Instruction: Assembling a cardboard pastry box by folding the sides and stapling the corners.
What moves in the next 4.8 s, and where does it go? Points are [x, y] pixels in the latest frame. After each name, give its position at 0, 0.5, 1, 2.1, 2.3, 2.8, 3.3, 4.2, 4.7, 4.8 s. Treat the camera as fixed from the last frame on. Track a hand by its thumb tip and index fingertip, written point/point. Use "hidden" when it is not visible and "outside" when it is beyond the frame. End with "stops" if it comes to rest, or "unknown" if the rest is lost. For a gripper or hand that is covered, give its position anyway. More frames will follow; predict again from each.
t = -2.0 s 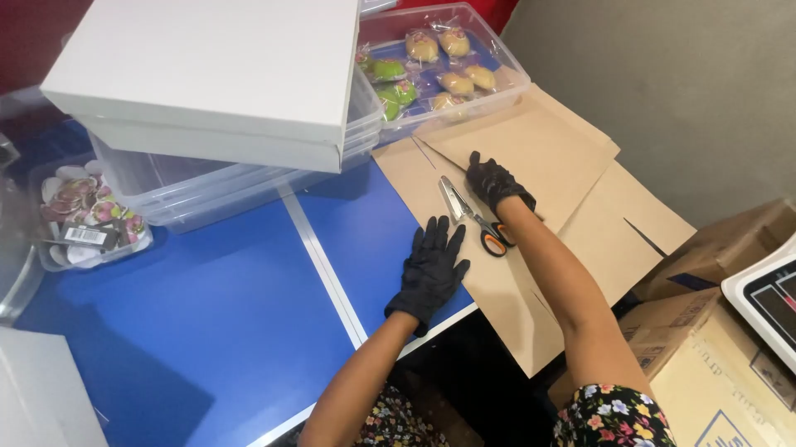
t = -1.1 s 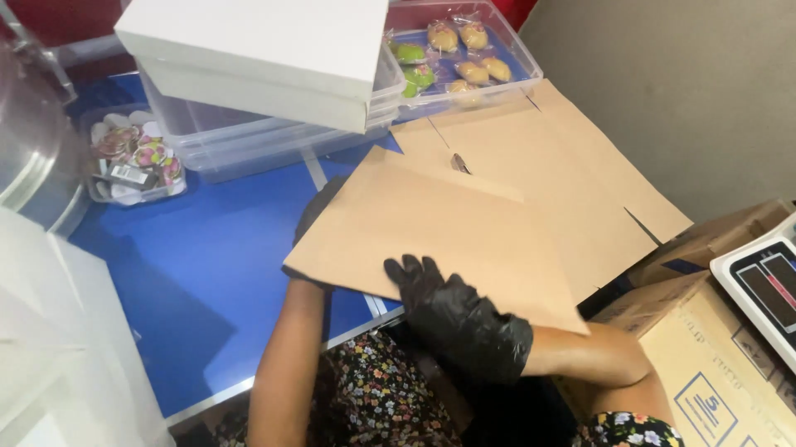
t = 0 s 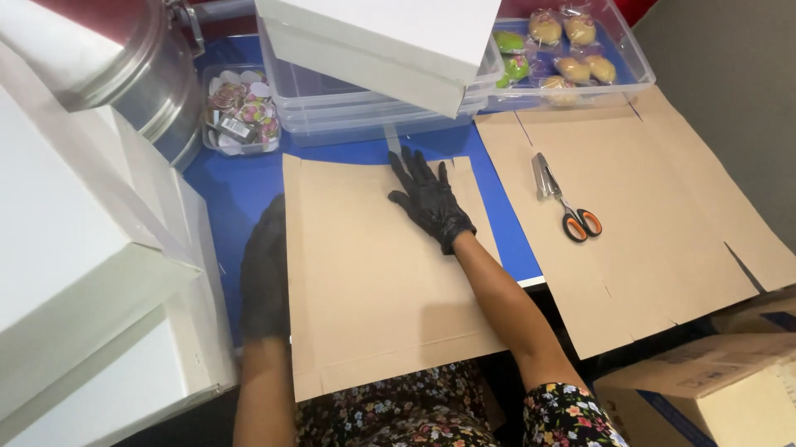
small brown cardboard box blank with white flaps: [388, 267] [388, 269] [400, 275] [409, 280] [403, 274] [399, 276] [398, 279] [395, 280] [385, 278] [366, 275]
left hand: [285, 278]/[270, 232] [301, 170]/[290, 161] [320, 192]/[312, 179] [325, 209]/[328, 205] [327, 202]/[328, 193] [280, 192]/[277, 183] [355, 218]/[356, 204] [382, 233]/[358, 197] [373, 216]/[341, 186] [388, 211]/[376, 178]
right hand: [388, 193]/[389, 158] [382, 197]/[374, 168] [379, 193]/[377, 166] [410, 189]/[391, 181] [390, 199]/[378, 188] [390, 193]/[375, 185] [379, 198]/[371, 189] [374, 217]/[380, 178] [390, 202]/[416, 165] [379, 202]/[398, 164]

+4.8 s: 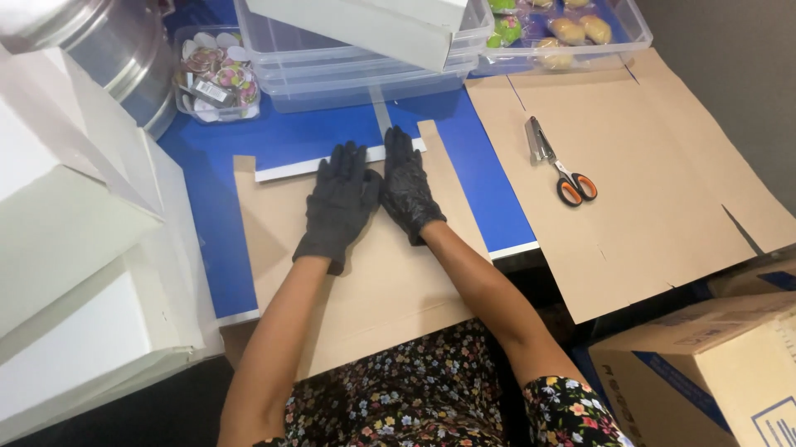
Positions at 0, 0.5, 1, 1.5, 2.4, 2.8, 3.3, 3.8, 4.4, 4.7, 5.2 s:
small brown cardboard box blank with white flaps: [357, 248] [349, 246] [354, 252] [354, 250] [353, 246] [359, 245] [373, 243] [394, 235] [432, 265] [419, 265] [417, 267]
left hand: [378, 181]/[365, 148] [385, 179]/[365, 149] [387, 177]/[380, 145] [389, 177]/[382, 144] [390, 177]/[383, 145] [363, 170]/[362, 142] [239, 155]/[234, 154] [286, 173]/[271, 160] [319, 300]/[316, 265] [333, 268]/[342, 254] [391, 236]/[377, 190]
right hand: [368, 172]/[388, 132] [425, 122]/[421, 92] [422, 122]/[403, 106] [414, 130]/[405, 122] [408, 133]/[403, 120] [372, 165]/[367, 129] [385, 161]/[377, 128] [415, 148]/[408, 121] [399, 173]/[370, 160] [372, 180]/[356, 168] [366, 184]/[355, 164]

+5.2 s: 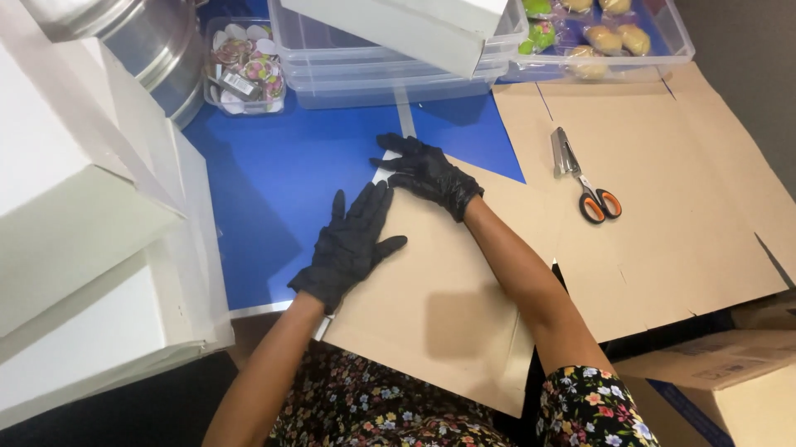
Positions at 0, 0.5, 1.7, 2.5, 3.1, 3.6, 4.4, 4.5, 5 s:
small brown cardboard box blank with white flaps: [429, 273] [418, 264] [420, 265] [383, 257] stops
left hand: [405, 240]/[394, 193] [356, 202]/[348, 183] [368, 181]/[348, 149] [328, 170]/[305, 145] [328, 174]/[305, 146] [328, 175]/[307, 148] [331, 174]/[309, 148] [336, 174]/[310, 148] [338, 176]/[311, 149]
right hand: [384, 185]/[374, 165] [335, 167]/[319, 149] [360, 192]/[350, 163] [337, 186]/[329, 142] [422, 164]/[424, 125] [430, 146]/[421, 125] [409, 155]/[402, 150] [412, 159]/[406, 151] [417, 154]/[417, 130]

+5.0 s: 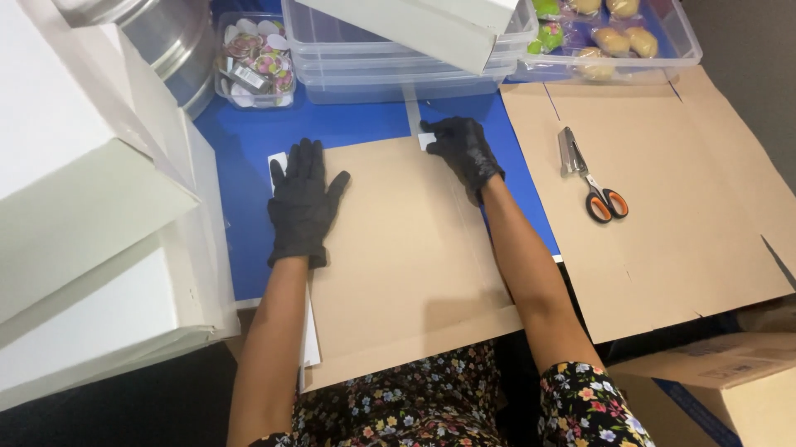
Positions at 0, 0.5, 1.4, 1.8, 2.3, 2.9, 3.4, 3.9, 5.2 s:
small brown cardboard box blank with white flaps: [392, 251] [392, 250] [387, 246] [389, 244] [388, 245] [381, 238] [392, 238] [435, 261] [414, 272]
left hand: [345, 171]/[319, 145] [341, 168]/[318, 143] [284, 164]/[283, 144] [281, 164]/[283, 144] [278, 165]/[281, 143] [277, 157]/[275, 135] [276, 159]/[274, 143] [315, 252]/[298, 261] [345, 182]/[343, 170]
right hand: [424, 151]/[425, 128] [425, 154]/[427, 131] [426, 154]/[433, 119] [447, 169]/[457, 147] [423, 157]/[421, 147] [423, 137]/[423, 125] [407, 136]/[398, 127] [374, 151]/[371, 143] [433, 165]/[432, 127]

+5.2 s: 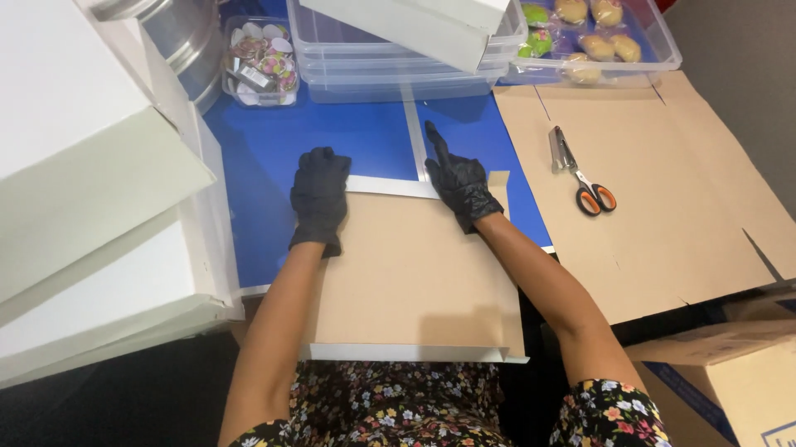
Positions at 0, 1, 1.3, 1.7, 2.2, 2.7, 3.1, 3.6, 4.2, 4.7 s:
small brown cardboard box blank with white flaps: [410, 267] [387, 242] [381, 243] [387, 246] [384, 244] [383, 243] [384, 246] stops
left hand: [344, 181]/[341, 169] [385, 197]/[380, 160] [374, 196]/[360, 155] [377, 196]/[363, 156] [368, 197]/[348, 154] [371, 191]/[354, 150] [373, 197]/[387, 172] [395, 206]/[398, 180] [403, 207]/[398, 182] [402, 206]/[399, 180]
right hand: [428, 164]/[427, 127] [389, 202]/[394, 143] [412, 197]/[416, 143] [373, 213]/[365, 167] [393, 207]/[393, 154] [393, 188]/[390, 148] [451, 146]/[449, 131] [453, 156]/[448, 149] [442, 163]/[447, 146] [440, 153]/[437, 135]

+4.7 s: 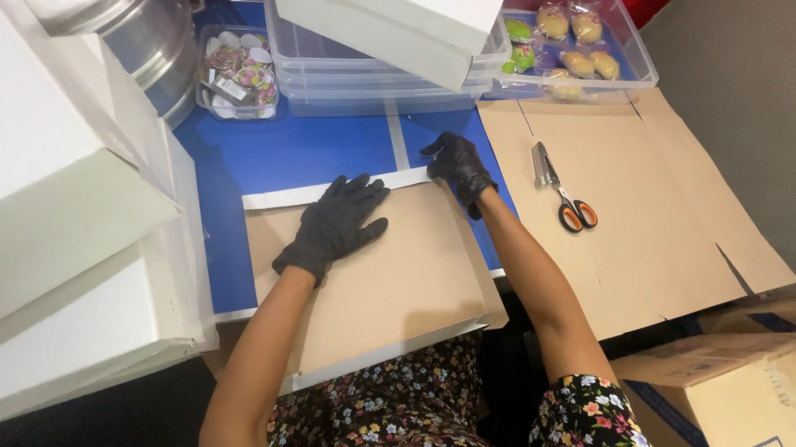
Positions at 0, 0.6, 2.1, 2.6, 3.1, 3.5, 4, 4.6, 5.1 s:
small brown cardboard box blank with white flaps: [367, 267] [416, 270] [413, 277] [407, 286] [394, 284] [392, 287] [383, 290] stops
left hand: [388, 224]/[385, 196] [398, 227]/[381, 209] [321, 185]/[322, 169] [317, 186]/[321, 176] [310, 189]/[314, 176] [312, 191]/[323, 182] [313, 187]/[328, 189] [337, 221]/[328, 193] [361, 220]/[342, 187]
right hand: [426, 168]/[423, 150] [387, 158]/[383, 142] [477, 186]/[472, 162] [450, 184]/[460, 175] [445, 178]/[435, 171] [436, 179]/[419, 175] [412, 189]/[389, 182] [406, 202]/[385, 189] [374, 231]/[361, 191]

